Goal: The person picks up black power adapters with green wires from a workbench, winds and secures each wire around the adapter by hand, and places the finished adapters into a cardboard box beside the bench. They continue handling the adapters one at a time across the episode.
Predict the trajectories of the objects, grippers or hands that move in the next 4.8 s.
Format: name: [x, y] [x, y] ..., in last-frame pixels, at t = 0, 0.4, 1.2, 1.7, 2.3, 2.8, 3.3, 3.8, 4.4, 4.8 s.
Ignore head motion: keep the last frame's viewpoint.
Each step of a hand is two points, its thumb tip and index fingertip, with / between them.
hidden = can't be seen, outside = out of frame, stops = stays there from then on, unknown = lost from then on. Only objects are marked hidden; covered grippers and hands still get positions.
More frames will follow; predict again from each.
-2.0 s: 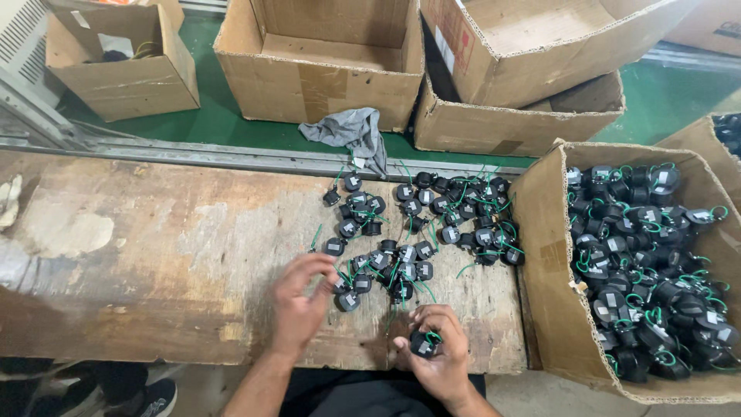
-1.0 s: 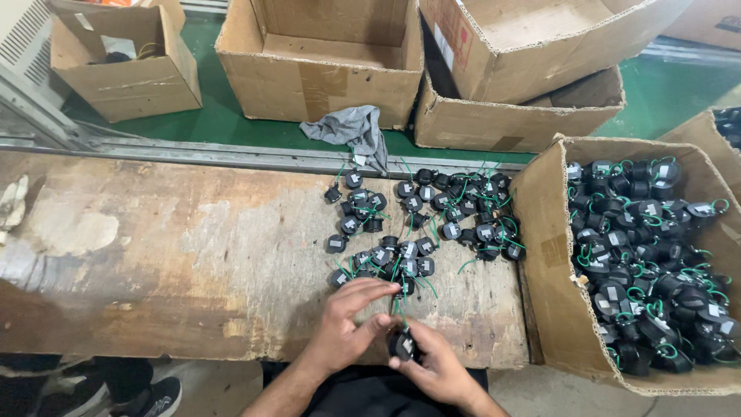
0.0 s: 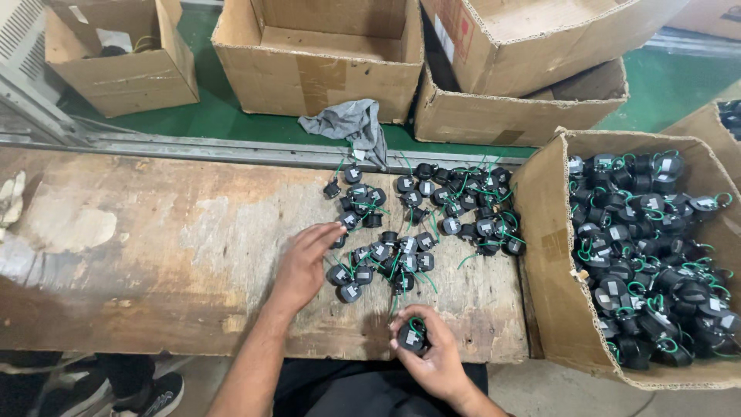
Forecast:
bunch of black adapters: [411, 337] [414, 323] [432, 294] [431, 294] [418, 309] [413, 327] [428, 338] [418, 337] [411, 346] [435, 320]
black adapter with green wire: [339, 240] [322, 244] [425, 291] [424, 293] [405, 311] hidden hidden hidden hidden hidden
black adapter with green wire: [332, 189] [332, 189] [332, 189] [332, 189] [332, 189] [332, 189] [332, 189] [332, 189] [332, 189] [311, 235]
black adapter with green wire: [352, 175] [352, 175] [352, 175] [352, 175] [352, 175] [356, 179] [325, 211] [406, 329] [399, 341] hidden
left hand: [322, 252]/[341, 233] [334, 259]/[321, 248] [395, 297]/[400, 288] [407, 309]/[406, 287] [407, 307]/[379, 293] [371, 181]/[363, 160] [327, 205]/[320, 190] [416, 312]/[420, 303] [369, 296]/[357, 288] [313, 221]/[316, 206]
right hand: [392, 340]/[401, 316] [394, 334]/[396, 303] [402, 297]/[415, 276] [402, 291]/[415, 272] [400, 316]/[407, 292] [393, 330]/[407, 316] [397, 337]/[421, 328] [392, 341]/[405, 312] [389, 353]/[394, 327] [438, 330]/[427, 300]

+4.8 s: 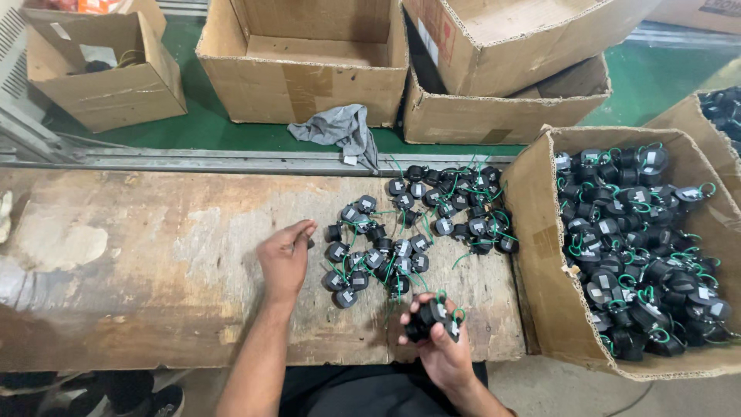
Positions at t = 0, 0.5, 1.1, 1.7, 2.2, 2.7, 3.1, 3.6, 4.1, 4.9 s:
bunch of black adapters: [432, 321] [420, 322] [426, 328] [432, 314] [432, 303] [436, 310] [445, 327] outside hidden hidden
black adapter with green wire: [306, 242] [398, 328] [401, 329] hidden hidden hidden hidden hidden hidden hidden
black adapter with green wire: [336, 251] [336, 251] [336, 251] [336, 251] [336, 251] [336, 251] [336, 251] [334, 250] [330, 243] [409, 331]
black adapter with green wire: [333, 233] [333, 233] [333, 233] [328, 235] [357, 289] [414, 319] [416, 331] hidden hidden hidden
left hand: [307, 227]/[309, 212] [399, 300]/[399, 291] [404, 317]/[392, 313] [339, 233]/[340, 220] [359, 277]/[357, 273] [397, 324]/[398, 313] [393, 310]/[383, 298] [352, 249]/[345, 225] [327, 240]/[323, 232] [415, 320]/[396, 311]
right hand: [436, 331]/[424, 301] [414, 335]/[411, 301] [406, 342]/[416, 310] [443, 320]/[435, 289] [437, 319]/[439, 284] [428, 326]/[443, 289] [427, 342]/[453, 308] outside [621, 283]/[635, 274] [408, 340]/[410, 320]

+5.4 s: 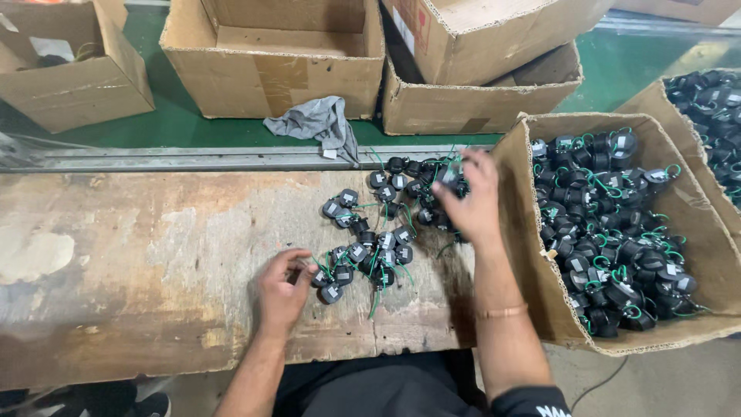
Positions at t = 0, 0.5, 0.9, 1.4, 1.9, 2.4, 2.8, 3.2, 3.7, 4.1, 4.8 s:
black adapter with green wire: [449, 177] [412, 197] [414, 171] [444, 192] [476, 214] [410, 318] [410, 317] hidden hidden hidden hidden
bunch of black adapters: hidden hidden hidden hidden hidden hidden hidden [376, 329] [388, 324] [400, 330] [388, 328]
left hand: [319, 264]/[309, 253] [328, 266]/[316, 248] [328, 266]/[316, 248] [328, 265]/[318, 249] [324, 262]/[315, 248] [348, 213]/[351, 195] [372, 203]/[373, 196] [374, 304]/[388, 295] [398, 312]/[378, 306] [326, 222]/[329, 205] [386, 321]/[386, 309]
right hand: [434, 190]/[454, 170] [403, 207]/[415, 190] [405, 185]/[413, 163] [370, 236]/[370, 209] [468, 221]/[480, 198] [396, 329]/[405, 290] [412, 330]/[392, 303] [368, 344]/[363, 302] [387, 334]/[387, 306] [380, 340]/[388, 309] [372, 343]/[377, 314]

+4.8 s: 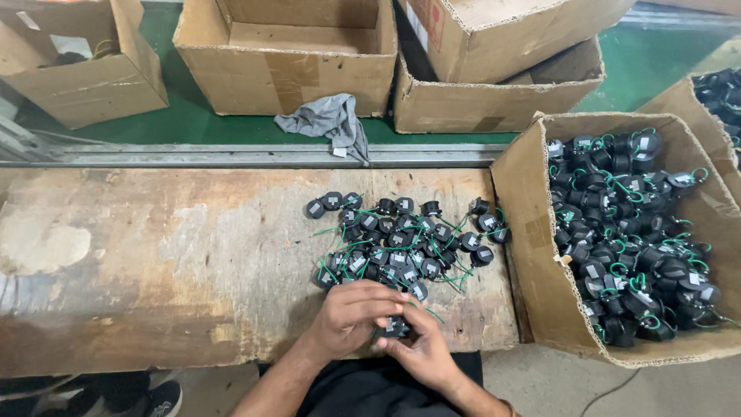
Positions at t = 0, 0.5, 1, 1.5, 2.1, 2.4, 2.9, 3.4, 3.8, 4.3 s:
bunch of black adapters: [395, 328] [391, 327] [426, 328] [419, 320] [408, 331] [411, 322] [418, 329] [425, 283] [440, 289] [435, 292]
black adapter with green wire: [315, 208] [315, 208] [317, 224] [319, 241] [393, 326] [398, 313] [406, 324] hidden hidden hidden
black adapter with green wire: [352, 200] [352, 200] [352, 200] [352, 200] [352, 200] [352, 200] [364, 231] [378, 264] [414, 286] [409, 285]
left hand: [393, 321]/[393, 310] [393, 321]/[385, 303] [329, 221]/[329, 204] [331, 254]/[311, 245] [388, 311]/[395, 301] [400, 309]/[388, 300] [363, 215]/[367, 207] [387, 242]/[391, 233] [406, 277]/[419, 269] [417, 274]/[409, 269]
right hand: [379, 342]/[385, 314] [385, 337]/[387, 311] [393, 330]/[420, 319] [395, 330]/[399, 304] [382, 343]/[389, 313] [390, 326]/[398, 298] [393, 337]/[399, 310] [435, 293]/[434, 262] [422, 294]/[437, 268] [412, 296]/[432, 272]

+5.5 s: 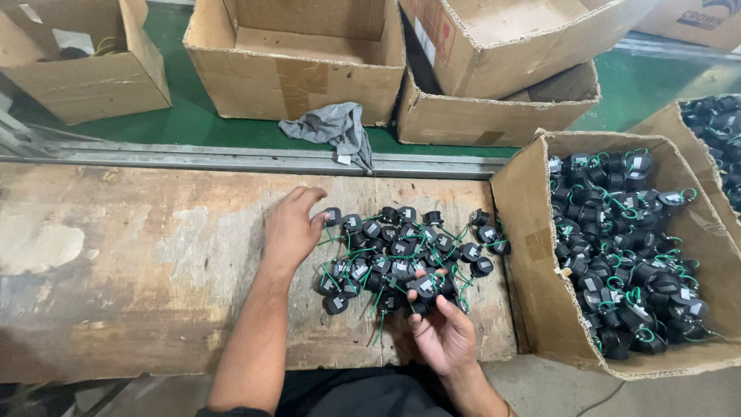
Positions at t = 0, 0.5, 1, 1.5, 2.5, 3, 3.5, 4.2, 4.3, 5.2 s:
bunch of black adapters: [431, 291] [429, 294] [424, 295] [435, 301] [690, 291] hidden hidden hidden hidden hidden
black adapter with green wire: [331, 217] [331, 209] [401, 296] [408, 302] hidden hidden hidden hidden hidden hidden
black adapter with green wire: [352, 222] [352, 222] [352, 222] [352, 222] [352, 222] [352, 222] [352, 222] [352, 222] [352, 222] [375, 257]
black adapter with green wire: hidden hidden hidden hidden hidden [352, 246] [411, 281] [412, 295] [403, 300] [405, 293]
left hand: [325, 218]/[325, 200] [326, 207]/[331, 195] [413, 283]/[412, 271] [417, 288]/[403, 276] [344, 246]/[340, 234] [364, 243]/[365, 233] [394, 277]/[394, 276] [409, 294]/[401, 280] [412, 293]/[398, 280] [376, 247]/[375, 227]
right hand: [442, 301]/[440, 273] [442, 304]/[438, 275] [416, 303]/[426, 270] [420, 303]/[443, 273] [635, 276]/[716, 274] [513, 293]/[540, 267] [399, 295]/[408, 264] [394, 301]/[402, 284] [391, 303]/[399, 285] [388, 309]/[405, 261]

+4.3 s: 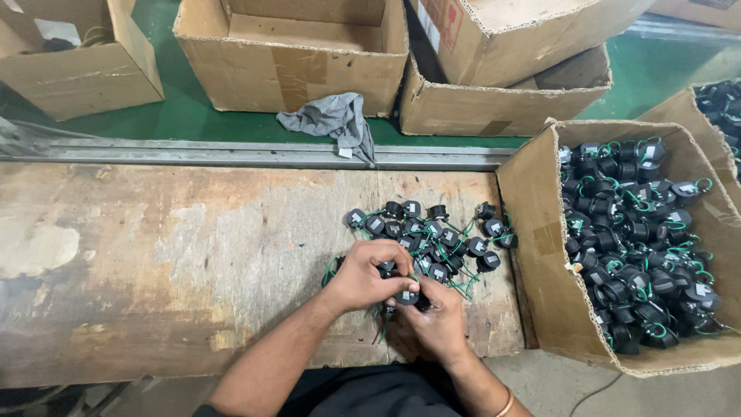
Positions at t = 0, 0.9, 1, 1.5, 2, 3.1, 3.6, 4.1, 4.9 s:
black adapter with green wire: [355, 218] [379, 253] [403, 283] [414, 286] hidden hidden hidden hidden hidden
bunch of black adapters: hidden hidden [406, 288] [418, 292] [409, 303] [409, 298] [425, 318] [429, 291] [428, 303]
black adapter with green wire: [374, 224] [374, 224] [374, 224] [374, 224] [374, 224] [374, 224] [374, 224] [374, 225] [401, 302]
left hand: [418, 289]/[403, 277] [380, 243]/[379, 222] [406, 267]/[412, 258] [417, 282]/[404, 271] [370, 222]/[366, 204] [410, 297]/[400, 273] [348, 239]/[377, 218] [373, 237]/[359, 225] [402, 288]/[414, 280]
right hand: [395, 298]/[403, 280] [393, 305]/[409, 256] [391, 299]/[403, 258] [401, 295]/[415, 272] [393, 306]/[392, 292] [397, 303]/[404, 278] [395, 324]/[419, 310] [408, 300]/[413, 259] [416, 313]/[407, 292]

